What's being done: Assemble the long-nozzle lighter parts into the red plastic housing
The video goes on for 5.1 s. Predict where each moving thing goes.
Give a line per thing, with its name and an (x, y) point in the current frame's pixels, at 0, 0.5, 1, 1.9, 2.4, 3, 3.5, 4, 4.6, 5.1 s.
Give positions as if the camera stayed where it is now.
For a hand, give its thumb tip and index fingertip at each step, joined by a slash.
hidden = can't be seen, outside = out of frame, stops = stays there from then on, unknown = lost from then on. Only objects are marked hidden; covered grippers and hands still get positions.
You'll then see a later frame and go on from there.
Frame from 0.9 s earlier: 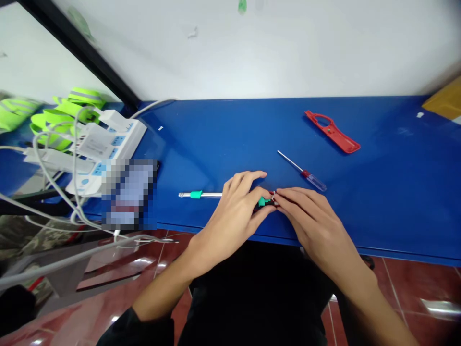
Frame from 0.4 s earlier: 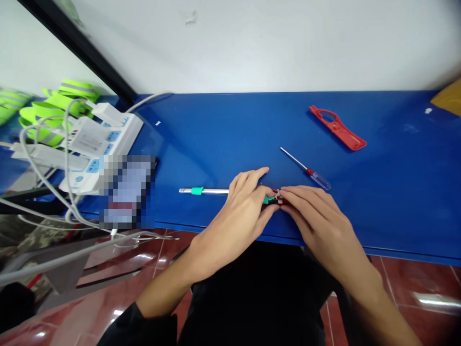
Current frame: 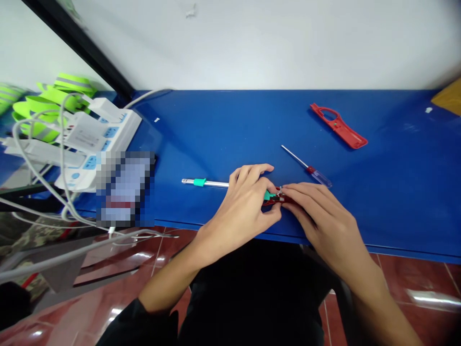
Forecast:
red plastic housing cover: (341, 128) (341, 128) (341, 128) (341, 128) (350, 121) (289, 186) (275, 194) (287, 191) (277, 196) (277, 200)
left hand: (273, 201)/(276, 195) (277, 201)/(279, 192) (260, 217)/(267, 183) (253, 204)/(255, 191) (253, 205)/(247, 166) (236, 194)/(237, 175) (241, 195)/(246, 183) (231, 194)/(245, 187) (238, 193)/(242, 189) (241, 195)/(248, 184)
right hand: (287, 205)/(280, 193) (293, 204)/(283, 195) (294, 217)/(282, 189) (315, 203)/(311, 174) (348, 123)/(346, 118) (289, 199)/(290, 176) (282, 204)/(272, 183) (295, 201)/(289, 179) (284, 207)/(274, 184) (284, 209)/(276, 189)

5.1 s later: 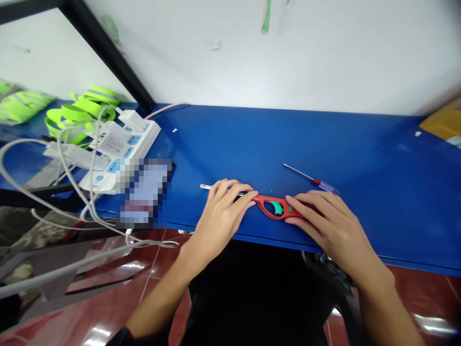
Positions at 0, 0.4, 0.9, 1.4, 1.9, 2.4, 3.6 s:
long-nozzle lighter body with green trigger: (276, 208) (278, 210) (279, 212) (276, 212) (274, 209) (275, 208) (287, 196)
red plastic housing cover: (287, 209) (289, 208) (291, 204) (285, 202) (281, 205) (285, 209) (298, 222)
left hand: (253, 202)/(260, 193) (254, 204)/(260, 198) (257, 204)/(263, 199) (251, 203)/(259, 197) (252, 204)/(258, 199) (255, 201)/(256, 201) (287, 186)/(289, 165)
right hand: (293, 218)/(286, 199) (296, 218)/(288, 196) (298, 218)/(288, 198) (293, 217)/(283, 196) (291, 218)/(281, 197) (292, 218)/(281, 192) (307, 218)/(297, 234)

